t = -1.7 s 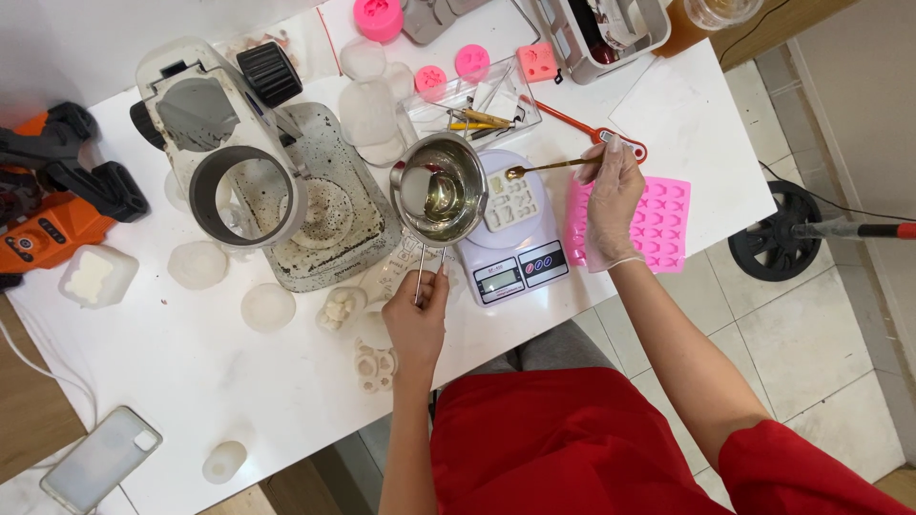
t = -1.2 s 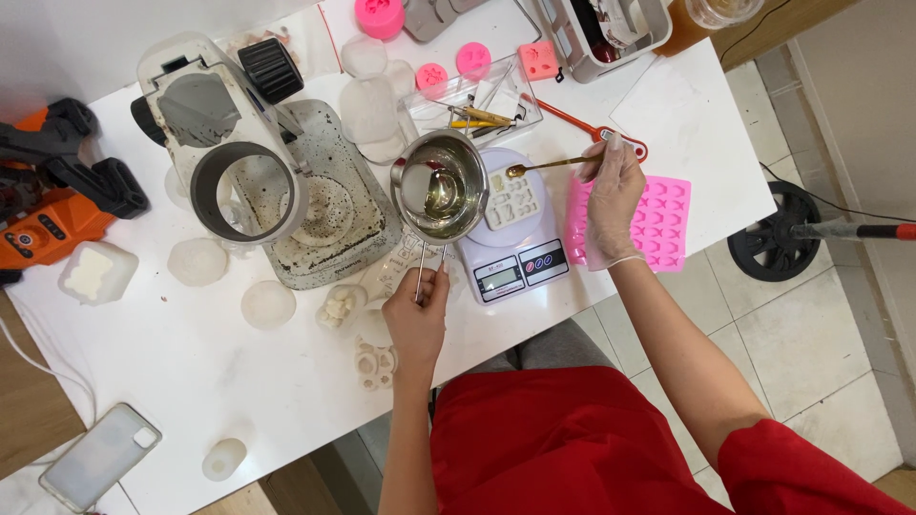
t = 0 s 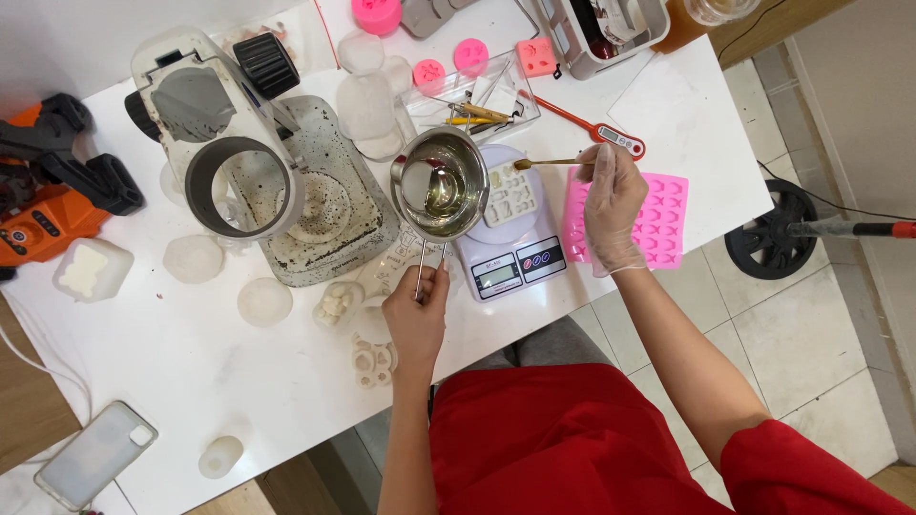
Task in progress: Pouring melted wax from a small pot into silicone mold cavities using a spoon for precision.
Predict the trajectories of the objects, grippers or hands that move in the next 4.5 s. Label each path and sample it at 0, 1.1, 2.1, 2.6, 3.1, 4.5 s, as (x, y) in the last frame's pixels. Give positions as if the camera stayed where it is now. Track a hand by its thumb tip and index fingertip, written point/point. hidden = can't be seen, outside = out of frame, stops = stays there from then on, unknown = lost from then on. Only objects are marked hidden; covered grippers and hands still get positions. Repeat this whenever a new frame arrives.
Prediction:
small steel melting pot: (441, 183) (455, 187) (479, 195) (481, 207) (464, 230) (449, 207)
long gold spoon: (563, 162) (555, 173) (533, 200) (537, 212) (526, 223) (572, 186)
left hand: (440, 268)/(441, 286) (453, 271)/(452, 289) (474, 282)/(474, 300) (472, 292)/(471, 309) (471, 311)/(470, 325) (455, 288)/(458, 307)
right hand: (605, 142)/(579, 156) (626, 142)/(587, 164) (589, 166)/(559, 189) (594, 169)/(562, 195) (584, 187)/(553, 209) (635, 164)/(600, 180)

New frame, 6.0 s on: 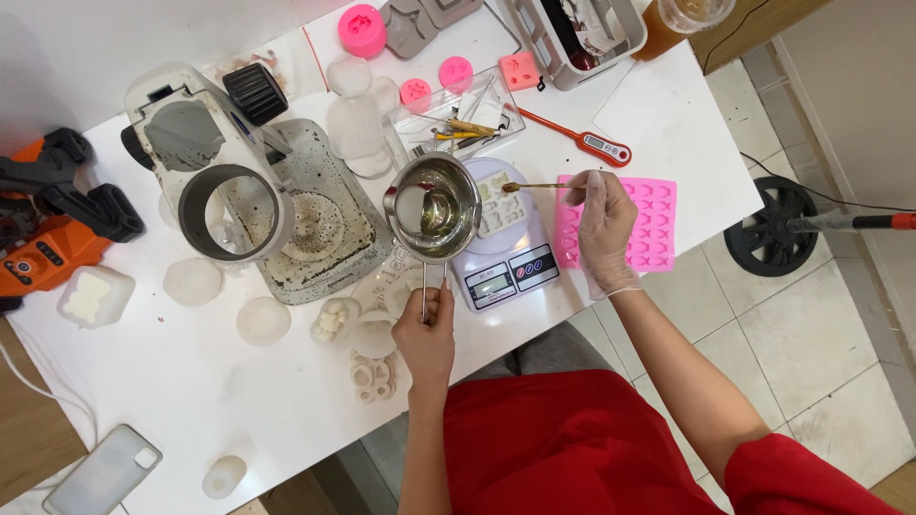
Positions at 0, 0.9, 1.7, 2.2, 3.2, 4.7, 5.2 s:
small steel melting pot: (434, 207) (439, 208) (457, 217) (455, 217) (446, 220) (428, 209) (428, 209)
long gold spoon: (551, 186) (563, 180) (512, 221) (507, 224) (541, 201) (551, 189) (549, 190)
left hand: (443, 287)/(446, 305) (448, 289)/(452, 304) (460, 299)/(462, 316) (460, 301)/(459, 320) (450, 300)/(452, 315) (436, 291)/(439, 306) (436, 293)/(437, 306)
right hand: (593, 171)/(567, 185) (626, 161)/(595, 174) (563, 196)/(533, 214) (553, 194)/(527, 220) (600, 175)/(570, 192) (614, 169)/(583, 182) (605, 170)/(576, 184)

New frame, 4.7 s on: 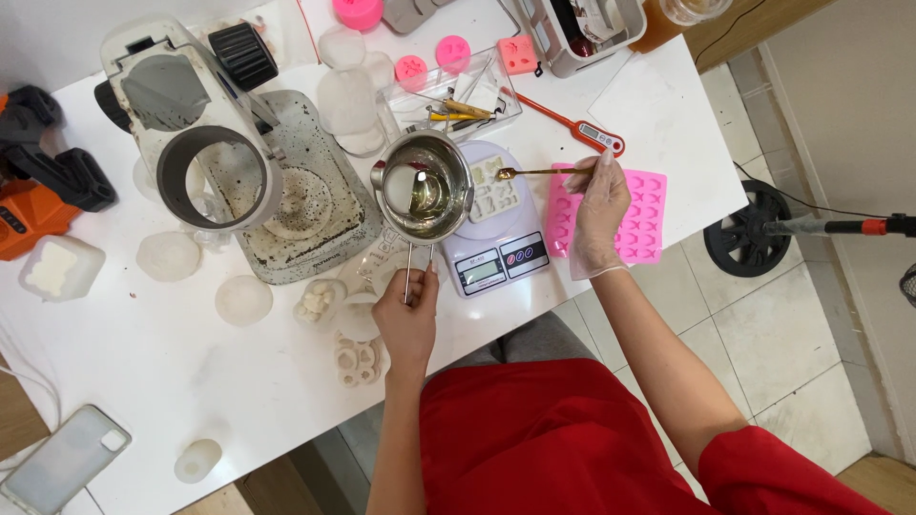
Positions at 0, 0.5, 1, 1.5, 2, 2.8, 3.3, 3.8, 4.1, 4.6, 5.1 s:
long gold spoon: (548, 172) (546, 173) (545, 173) (541, 172) (539, 171) (536, 167) (534, 172) (526, 177) (521, 182) (525, 175) (526, 175)
right hand: (612, 153)/(580, 166) (604, 154)/(574, 167) (597, 154)/(568, 166) (579, 157)/(555, 171) (572, 158)/(548, 172) (575, 151)/(551, 168) (562, 158)/(545, 175) (538, 171)/(532, 185) (522, 186)/(521, 192) (536, 172)/(530, 187) (537, 171)/(529, 185)

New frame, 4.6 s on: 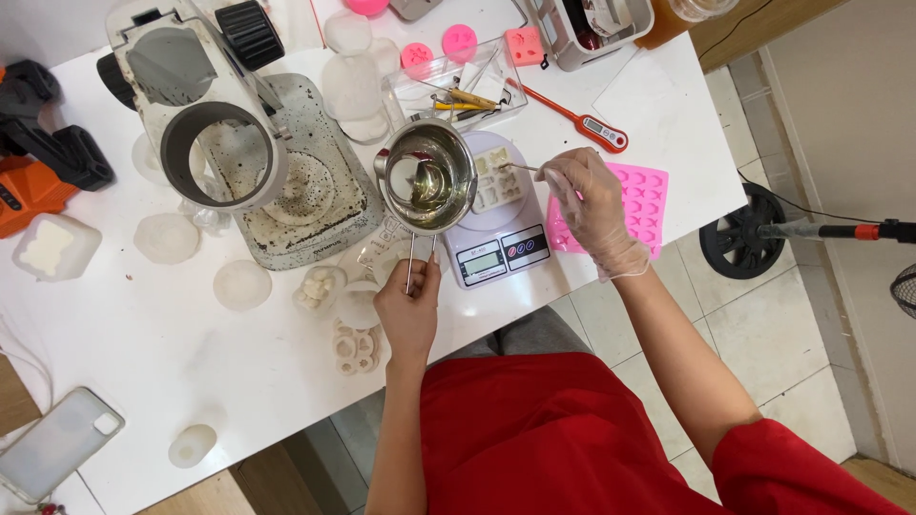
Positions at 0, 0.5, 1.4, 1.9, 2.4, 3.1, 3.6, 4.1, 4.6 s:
small steel melting pot: (426, 176) (428, 176) (448, 177) (469, 175) (470, 177) (451, 172) (440, 175) stops
long gold spoon: (535, 169) (536, 169) (545, 164) (517, 177) (521, 178) (552, 162) stops
left hand: (431, 262)/(434, 278) (432, 261)/(434, 277) (448, 259)/(450, 275) (463, 261)/(463, 276) (463, 262)/(463, 279) (448, 256)/(448, 271) (440, 261)/(441, 277) stops
right hand: (547, 166)/(540, 181) (547, 165)/(539, 179) (616, 139)/(580, 157) (574, 148)/(545, 169) (581, 146)/(552, 169) (621, 139)/(589, 154) (615, 147)/(585, 161) stops

